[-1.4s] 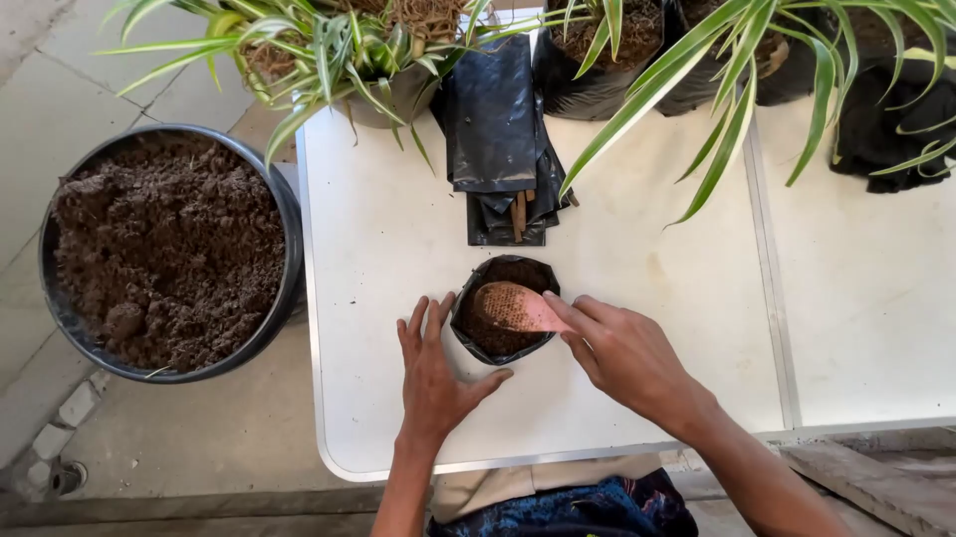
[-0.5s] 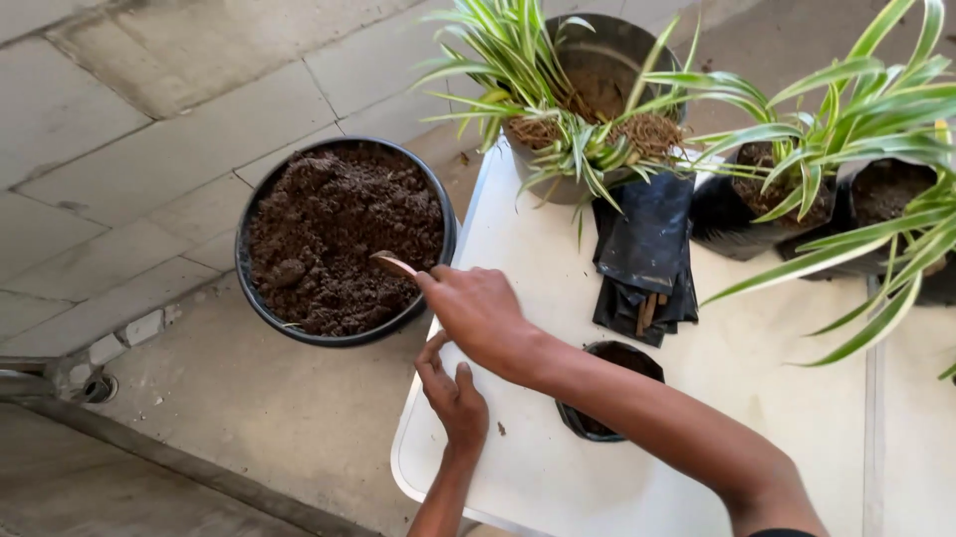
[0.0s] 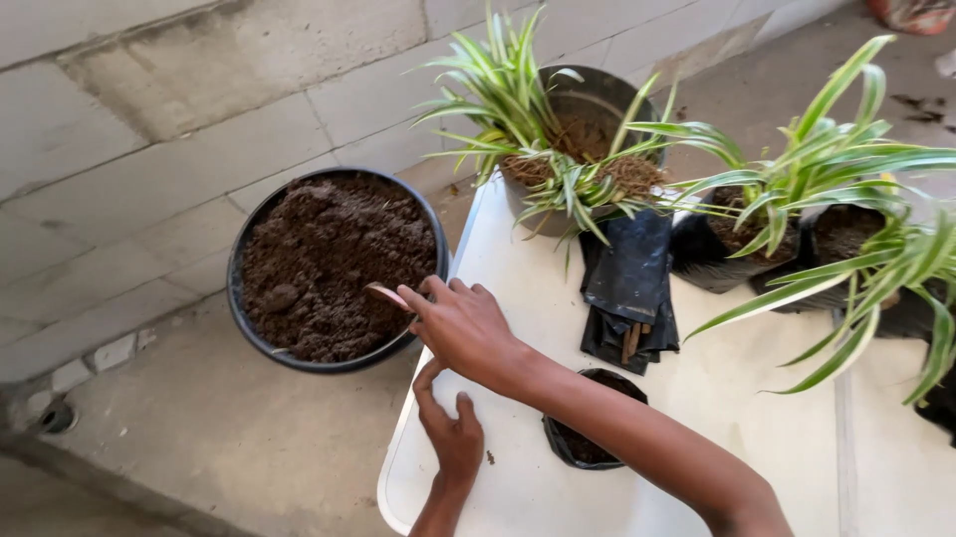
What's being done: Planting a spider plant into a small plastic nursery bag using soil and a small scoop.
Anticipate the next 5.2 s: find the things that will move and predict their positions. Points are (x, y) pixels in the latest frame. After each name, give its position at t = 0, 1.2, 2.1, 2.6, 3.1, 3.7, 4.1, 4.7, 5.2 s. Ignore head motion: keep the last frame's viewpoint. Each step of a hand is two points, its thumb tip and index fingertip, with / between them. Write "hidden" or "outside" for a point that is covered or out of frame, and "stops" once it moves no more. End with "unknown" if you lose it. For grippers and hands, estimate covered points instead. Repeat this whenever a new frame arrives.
single spider plant with long striped leaves: hidden hidden hidden hidden (561, 100) (640, 30) (728, 76) (664, 329) (642, 385)
spider plant clump with root ball: (605, 180) (628, 84) (630, 72) (608, 152) (602, 170) (602, 170) (602, 170) (602, 170) hidden
left hand: (459, 396)/(440, 363) (574, 177)/(586, 166) (635, 189)/(602, 131) (556, 169)/(567, 145) (533, 162)/(548, 156) (559, 170)/(571, 152) (593, 188)/(598, 161) (651, 370)/(631, 285) (629, 412)/(656, 386)
right hand: (415, 328)/(401, 285) (639, 67)/(636, 48) (685, 78)/(676, 58) (621, 160)/(607, 142) (541, 135)/(549, 122) (640, 9)/(646, 8) (727, 74)/(711, 33) (656, 354)/(649, 334) (633, 413)/(632, 388)

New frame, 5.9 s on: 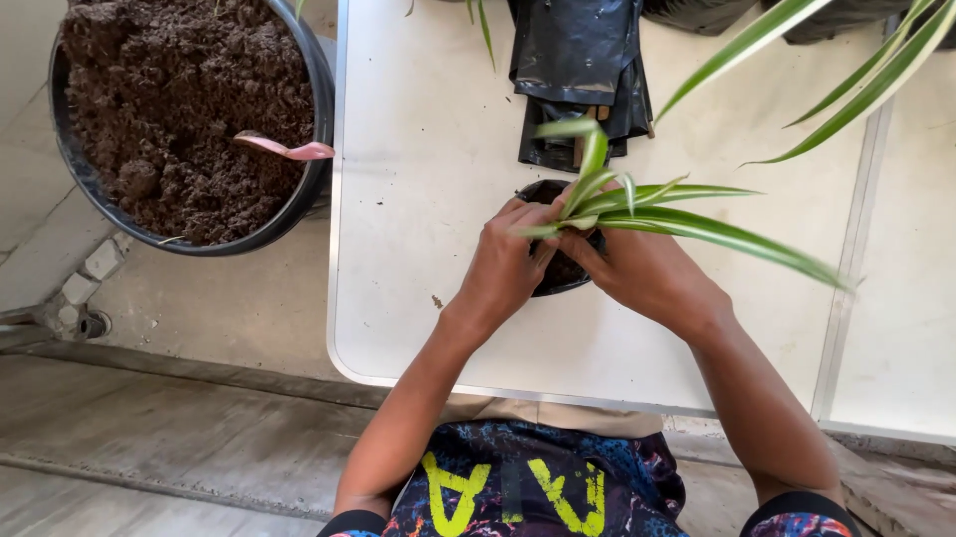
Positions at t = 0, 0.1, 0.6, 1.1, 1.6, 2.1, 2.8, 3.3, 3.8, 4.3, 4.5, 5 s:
small open black nursery bag with soil: (556, 248) (556, 248) (556, 248) (556, 248) (556, 248) (556, 248) (556, 248) (556, 248) (540, 234) (520, 246) stops
single spider plant with long striped leaves: (575, 213) (575, 216) (561, 218) (572, 212) (573, 211) (557, 212) (567, 222) (561, 222) (557, 229) (523, 244) (512, 240) (511, 245)
left hand: (560, 236)/(567, 211) (559, 234)/(567, 212) (562, 235)/(556, 219) (561, 233)/(561, 225) (549, 228)/(574, 198) (557, 241)/(560, 202) (555, 244)/(561, 234) (556, 240)/(568, 231) (553, 236)/(566, 241) (545, 232)/(542, 248) (545, 229)/(542, 231) (544, 226)/(525, 259)
right hand: (563, 234)/(569, 211) (560, 228)/(562, 214) (565, 237)/(567, 199) (553, 225)/(558, 211) (560, 220)/(567, 217) (560, 221)/(559, 211) (554, 235)/(554, 186) (564, 247)/(593, 169) (602, 221)/(590, 187) (573, 226)/(555, 199) (564, 227)/(551, 197) (548, 265)/(567, 176)

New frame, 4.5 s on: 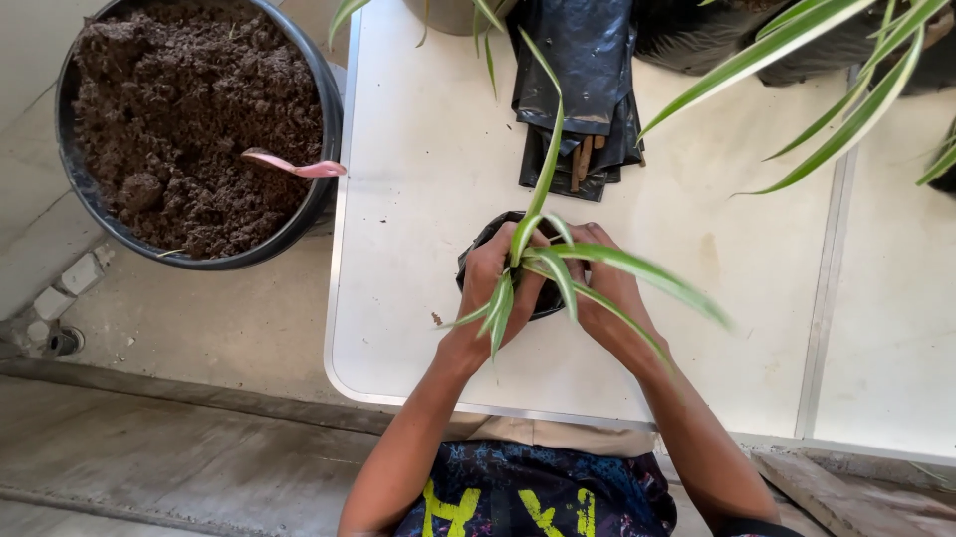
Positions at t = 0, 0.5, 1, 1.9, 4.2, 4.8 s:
single spider plant with long striped leaves: (518, 260) (516, 264) (519, 260) (516, 260) (516, 261) (543, 258)
left hand: (549, 249)/(547, 252) (549, 247)/(529, 278) (533, 248)/(545, 272) (531, 242)/(514, 282) (535, 242)/(540, 266) (548, 268)/(539, 249)
right hand: (564, 249)/(552, 220) (551, 284)/(571, 200) (621, 14)/outside outside (949, 384)/(901, 406) (500, 261)/(535, 206)

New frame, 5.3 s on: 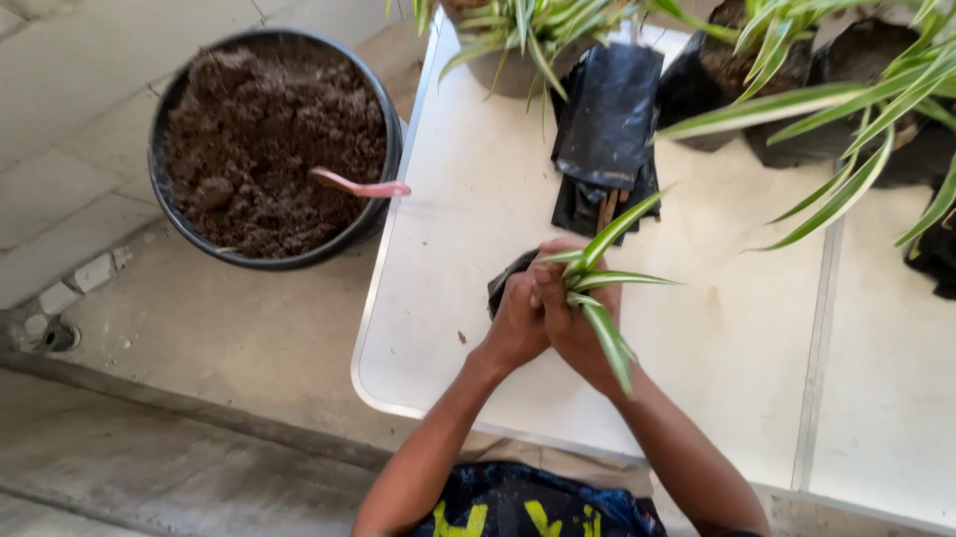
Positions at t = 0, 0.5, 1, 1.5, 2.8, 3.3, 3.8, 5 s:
pink plastic scoop: (356, 186) (356, 186) (356, 186) (356, 186) (356, 186) (356, 186) (356, 186) (312, 160)
small open black nursery bag with soil: (523, 291) (523, 291) (523, 291) (565, 293) (545, 298) stops
single spider plant with long striped leaves: (574, 285) (596, 280) (567, 290) (542, 280) (546, 286) (530, 272) (534, 289) (553, 285)
left hand: (573, 287)/(545, 305) (580, 286)/(549, 313) (579, 289)/(599, 267) (570, 273)/(577, 291) (576, 280)/(571, 299) (559, 260)/(545, 298) (560, 273)/(567, 281) (554, 289)/(558, 278)
right hand: (548, 266)/(545, 243) (550, 255)/(547, 234) (707, 312)/(661, 167) (546, 319)/(560, 309) (752, 248)/(759, 257) unknown

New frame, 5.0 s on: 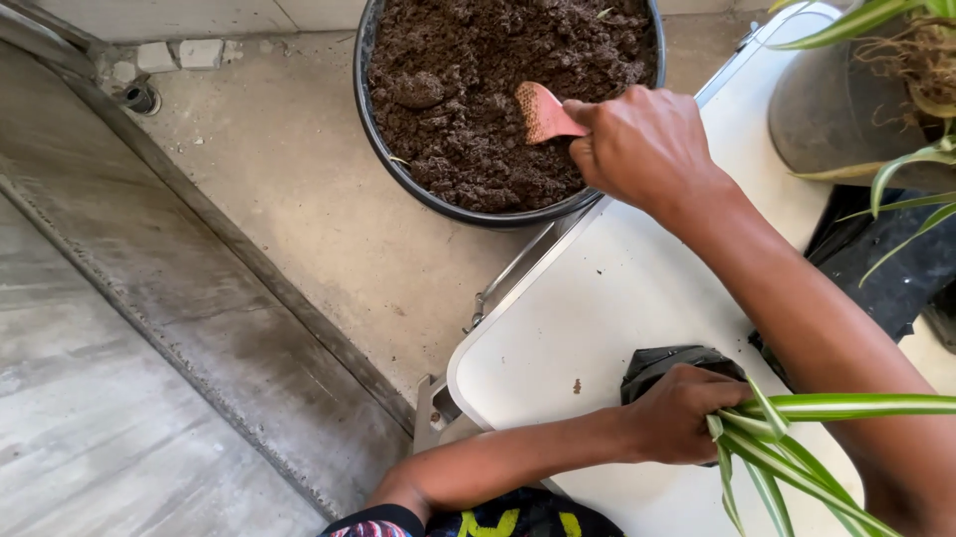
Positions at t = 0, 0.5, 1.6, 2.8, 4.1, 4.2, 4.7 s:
pink plastic scoop: (553, 116) (538, 139) (589, 108) (776, 447) (771, 469) (765, 468) (777, 401)
single spider plant with long striped leaves: (739, 419) (731, 418) (727, 424) (707, 431) (707, 433) (707, 433) (716, 434)
left hand: (735, 421)/(755, 420) (759, 426)/(772, 415) (752, 431)/(760, 427) (747, 444)/(731, 442) (767, 430)/(737, 444) (764, 426)/(741, 444) (768, 430)/(748, 446)
right hand: (586, 131)/(572, 101) (564, 148)/(566, 146) (631, 136)/(621, 104) (798, 508)/(816, 479) (830, 534)/(820, 517) (827, 531)/(812, 491) (794, 460)/(764, 458)

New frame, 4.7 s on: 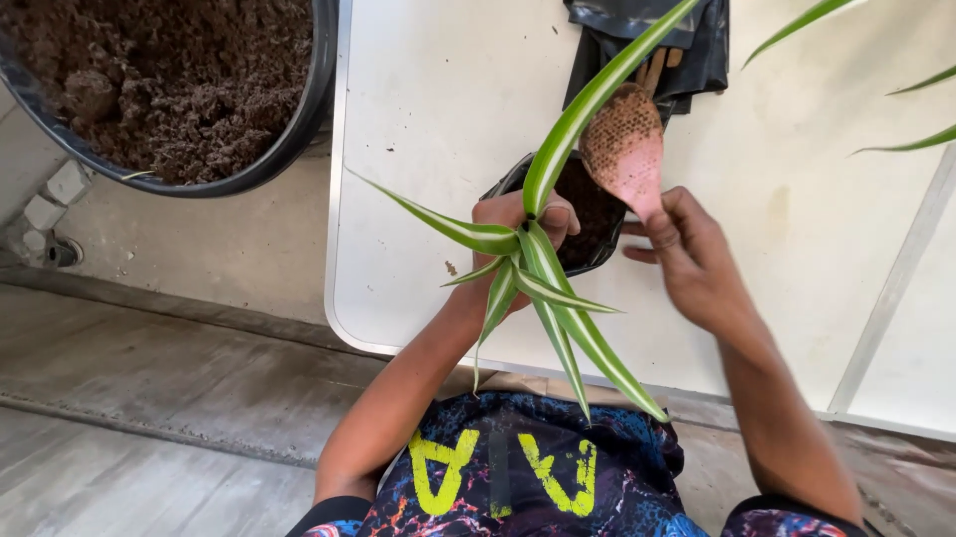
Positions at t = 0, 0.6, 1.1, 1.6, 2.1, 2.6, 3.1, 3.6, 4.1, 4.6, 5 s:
pink plastic scoop: (630, 157) (591, 99) (598, 250) (580, 241) (550, 172) (551, 179) (609, 122) (503, 64) outside (229, 27) (224, 61)
small open black nursery bag with soil: (560, 213) (560, 213) (560, 213) (560, 213) (560, 213) (560, 213) (560, 213) (491, 185) (436, 181) stops
single spider plant with long striped leaves: (527, 239) (498, 197) (493, 202) (491, 210) (491, 213) (474, 214) (492, 213) (455, 196) (459, 195) (454, 178) (463, 169)
left hand: (565, 203)/(571, 229) (550, 186)/(554, 205) (543, 192)/(552, 194) (541, 193)/(535, 210) (526, 200)/(533, 204) (493, 176)/(477, 223) (548, 195)/(524, 221) (502, 175)/(492, 196) (483, 182)/(456, 204) (460, 167)/(461, 170) (469, 162)/(468, 165)
right hand: (656, 208)/(643, 223) (621, 159)/(618, 167) (629, 282)/(633, 230) (629, 261)/(654, 250) (619, 230)/(595, 174) (613, 213)/(577, 170) (631, 204)/(657, 191) (526, 152)/(543, 149) (366, 31)/outside (274, 34)/(286, 31) (251, 69)/(262, 59)

